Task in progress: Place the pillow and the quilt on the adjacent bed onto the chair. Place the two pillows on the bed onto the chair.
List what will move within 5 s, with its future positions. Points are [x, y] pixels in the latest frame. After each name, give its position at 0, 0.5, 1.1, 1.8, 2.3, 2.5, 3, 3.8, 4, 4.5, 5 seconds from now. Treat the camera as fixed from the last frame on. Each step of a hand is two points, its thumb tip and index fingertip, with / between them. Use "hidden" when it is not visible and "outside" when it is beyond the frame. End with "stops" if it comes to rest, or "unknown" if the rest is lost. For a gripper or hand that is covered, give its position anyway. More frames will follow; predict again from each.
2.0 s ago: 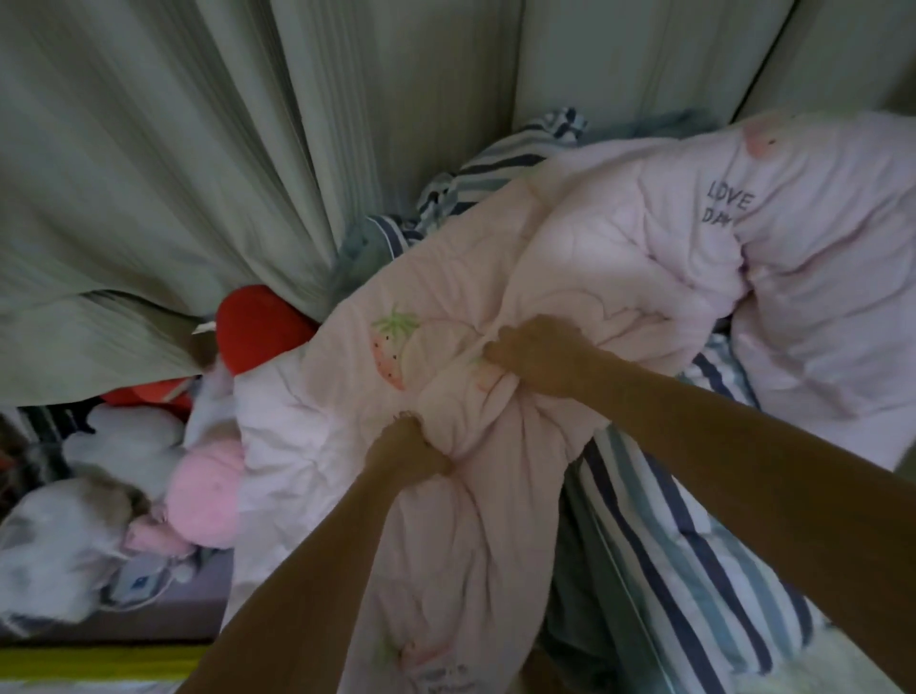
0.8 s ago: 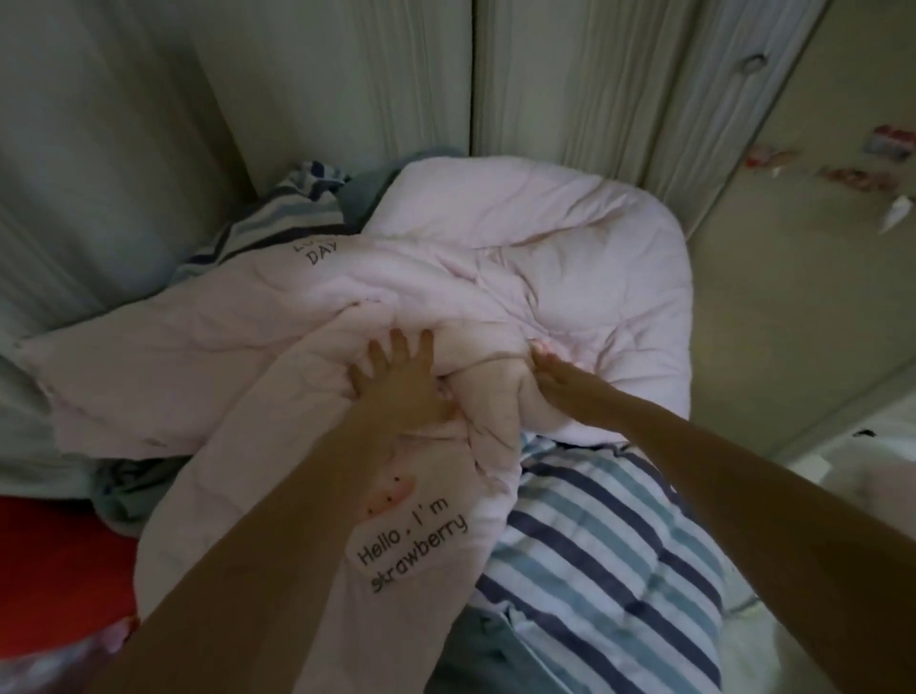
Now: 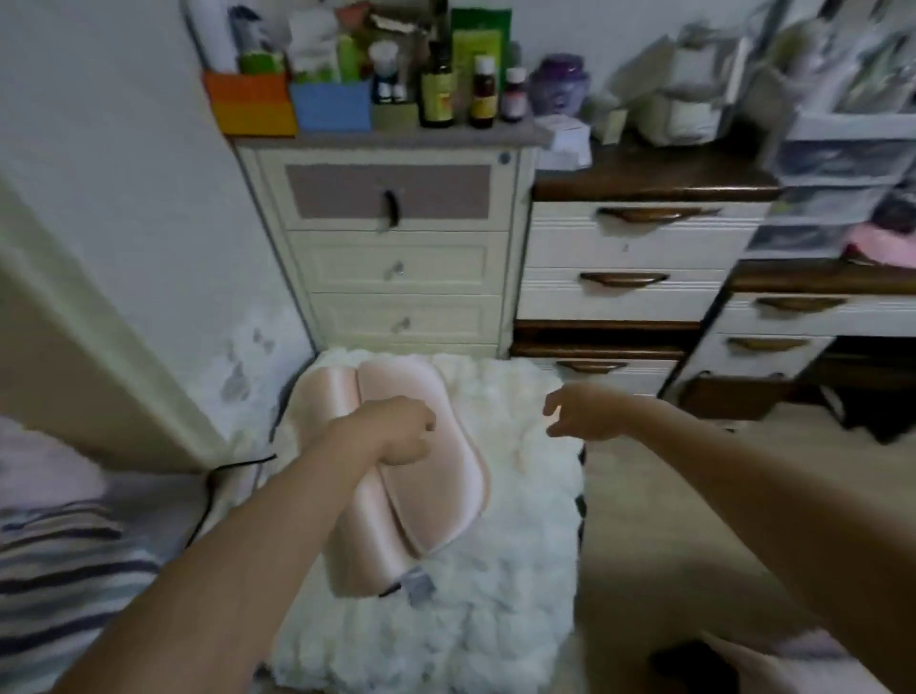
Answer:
left hand: [431, 440]/[436, 419] outside/[914, 373] outside outside outside outside outside unknown
right hand: [545, 427]/[545, 410] outside outside outside outside outside outside unknown

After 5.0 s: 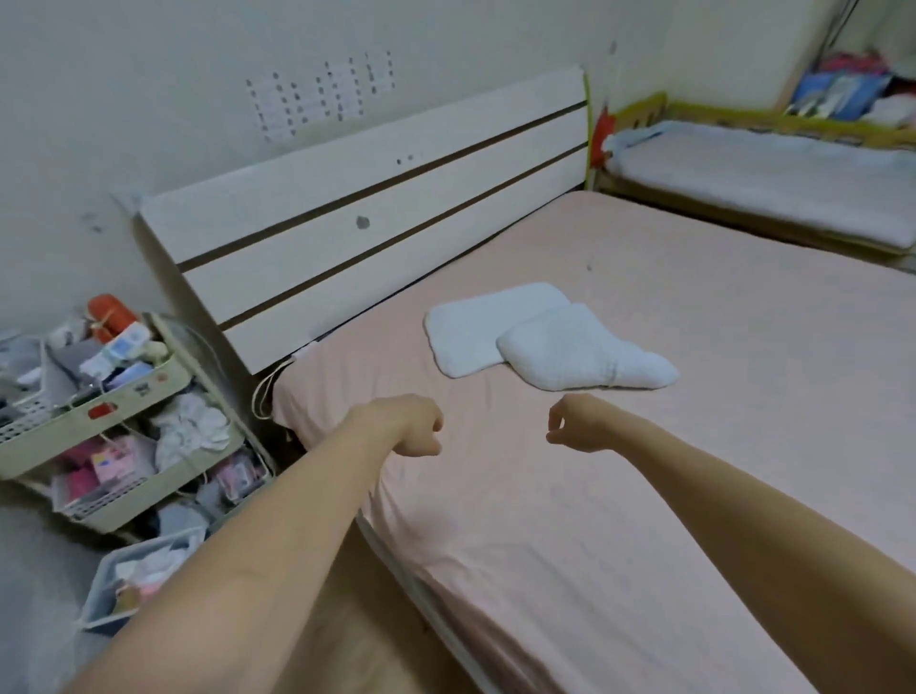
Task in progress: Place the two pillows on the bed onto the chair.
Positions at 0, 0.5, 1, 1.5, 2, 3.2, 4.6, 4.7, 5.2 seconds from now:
flat white quilted pillow: [479, 325] [479, 325] [479, 325] [486, 320] [478, 307] outside hidden hidden hidden
contoured white quilted pillow: [575, 353] [575, 353] [575, 353] [578, 345] [555, 344] outside hidden hidden hidden
left hand: [438, 442]/[437, 421] [444, 337]/[447, 331] [464, 340]/[433, 342] [471, 324]/[464, 334] [488, 294]/[480, 297] outside unknown
right hand: [547, 433]/[555, 433] [518, 348]/[527, 342] [511, 363]/[531, 339] [531, 349]/[537, 345] [553, 324]/[562, 332] unknown

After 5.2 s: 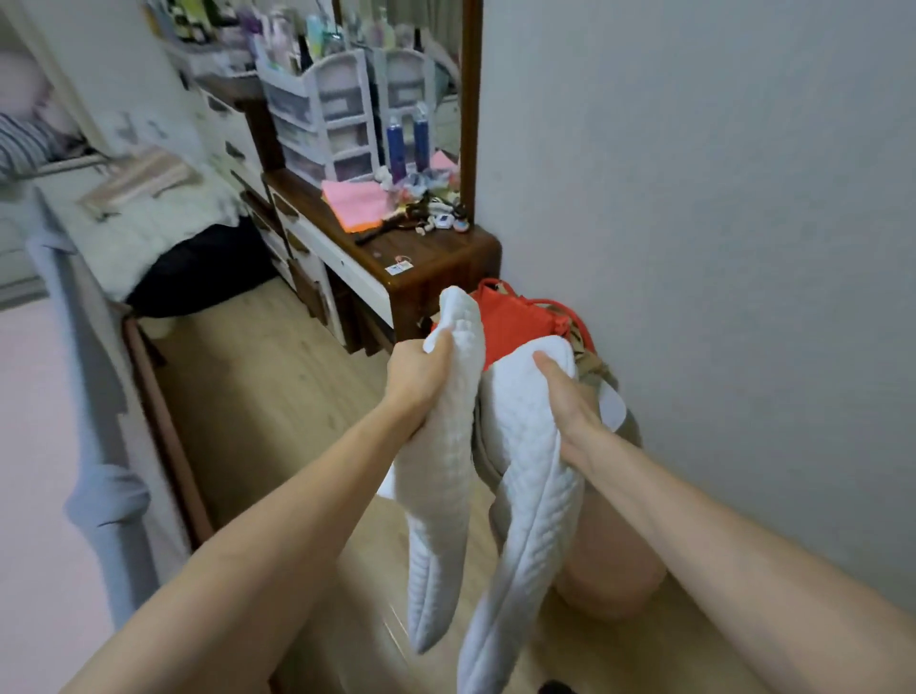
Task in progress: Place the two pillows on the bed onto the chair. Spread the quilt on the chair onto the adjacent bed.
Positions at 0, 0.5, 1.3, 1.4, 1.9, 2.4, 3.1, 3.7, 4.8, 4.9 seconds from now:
flat white quilted pillow: [437, 465] [303, 328] [175, 215] [168, 205] [135, 169] [98, 133] [111, 102] [133, 141] [117, 160] [113, 158]
contoured white quilted pillow: [527, 494] [361, 303] [212, 188] [202, 178] [152, 122] [117, 97] [129, 78] [147, 117] [150, 153] [150, 156]
left hand: [444, 327]/[456, 359] [251, 227]/[278, 246] [128, 133]/[140, 145] [120, 123]/[136, 137] [72, 90]/[92, 104] [56, 66]/[73, 84] [83, 51]/[85, 56] [113, 103]/[116, 110] [145, 166]/[137, 168] [143, 166]/[137, 169]
right hand: [535, 346]/[553, 379] [348, 212]/[352, 258] [204, 141]/[210, 164] [197, 132]/[202, 151] [140, 81]/[150, 104] [131, 64]/[139, 84] [142, 52]/[155, 71] [166, 86]/[176, 105] [144, 153]/[150, 149] [147, 157]/[150, 150]

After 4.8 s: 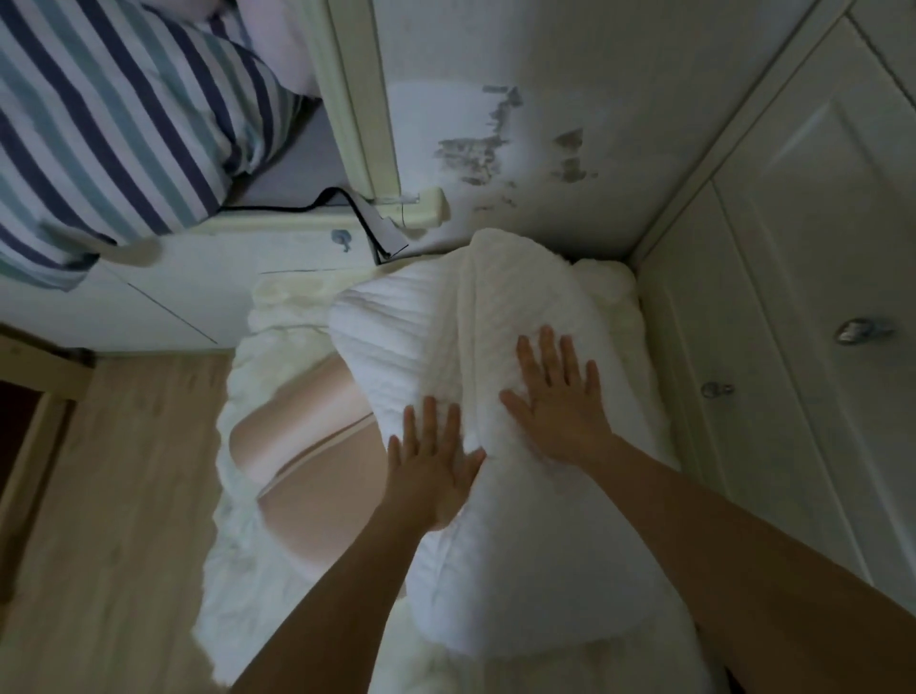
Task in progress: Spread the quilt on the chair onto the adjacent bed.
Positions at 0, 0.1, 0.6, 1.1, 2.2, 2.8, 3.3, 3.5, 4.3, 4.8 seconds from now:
pink strawberry quilt: [272, 32] [272, 32] [272, 32] [272, 32] outside outside outside outside hidden hidden
flat white quilted pillow: [401, 343] [392, 327] [392, 327] [392, 327] hidden hidden hidden hidden hidden hidden
left hand: [480, 451]/[451, 402] [474, 460]/[450, 410] [51, 583]/[75, 526] outside outside outside outside outside unknown
right hand: [504, 388]/[528, 334] [505, 394]/[525, 337] [262, 431]/[298, 439] outside outside outside outside outside unknown

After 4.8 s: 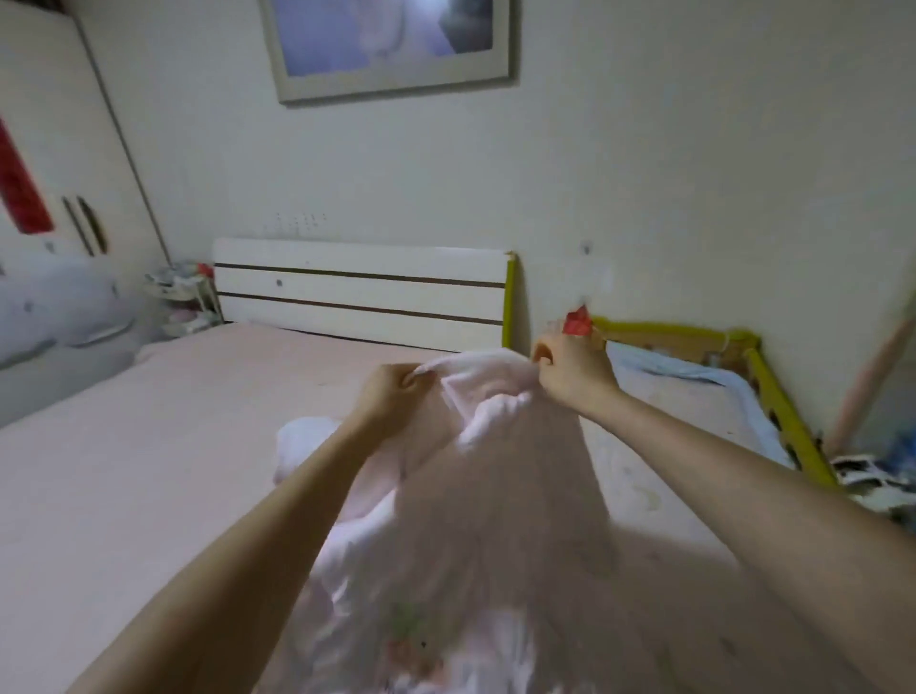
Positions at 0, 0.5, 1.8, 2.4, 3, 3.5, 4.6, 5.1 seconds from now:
pink strawberry quilt: [465, 529] [423, 561] [390, 647] outside outside outside [364, 518] [396, 367]
left hand: [431, 371]/[438, 389] [366, 409]/[376, 381] [304, 442]/[325, 430] [351, 474]/[354, 436] [367, 548]/[396, 500] [503, 649]/[510, 555] [428, 386]/[417, 370] [414, 243]/[411, 253]
right hand: [547, 359]/[539, 365] [391, 552]/[425, 444] [448, 628]/[479, 575] [665, 550]/[671, 511] [663, 668]/[654, 629] [494, 539]/[493, 526] [393, 329]/[391, 334] [417, 420]/[484, 392]

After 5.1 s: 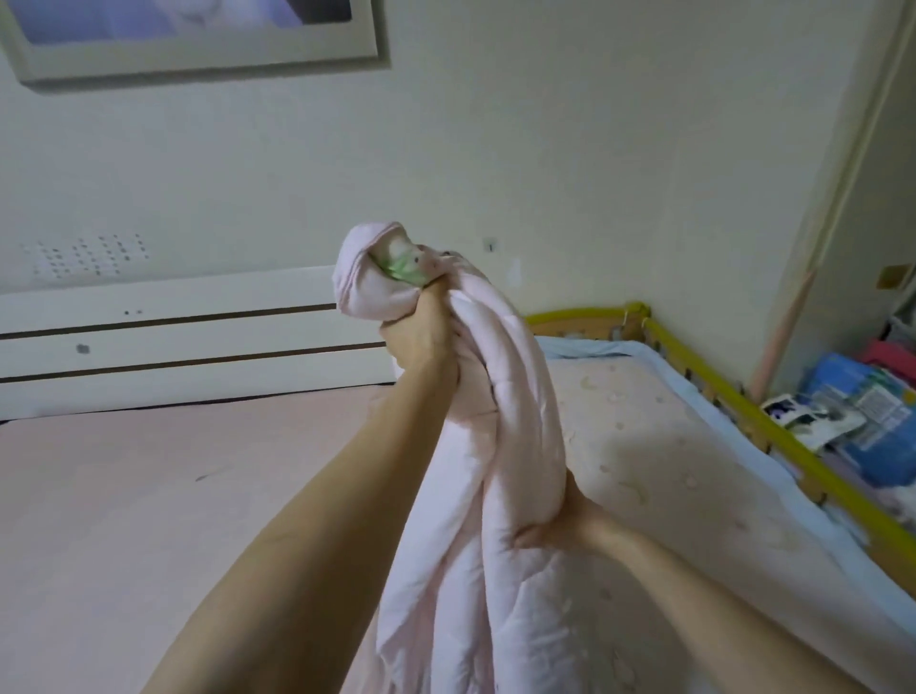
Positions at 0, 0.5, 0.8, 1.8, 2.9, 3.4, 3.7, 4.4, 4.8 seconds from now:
pink strawberry quilt: [479, 486] [477, 366] [553, 339] [595, 341] [572, 376] [572, 394] [573, 386] [598, 410] [677, 488]
left hand: [443, 276]/[436, 294] [444, 223]/[443, 235] [510, 259]/[500, 262] [602, 303]/[592, 301] [607, 370]/[622, 371] [558, 426]/[560, 436] [594, 403]/[598, 409] [684, 398]/[690, 407] [766, 469]/[791, 468]
right hand: [505, 546]/[539, 458] [482, 363]/[486, 354] [570, 289]/[572, 292] [644, 344]/[659, 349] [613, 396]/[621, 404] [528, 430]/[549, 457] [555, 443]/[551, 440] [642, 485]/[650, 494] [832, 557]/[850, 563]

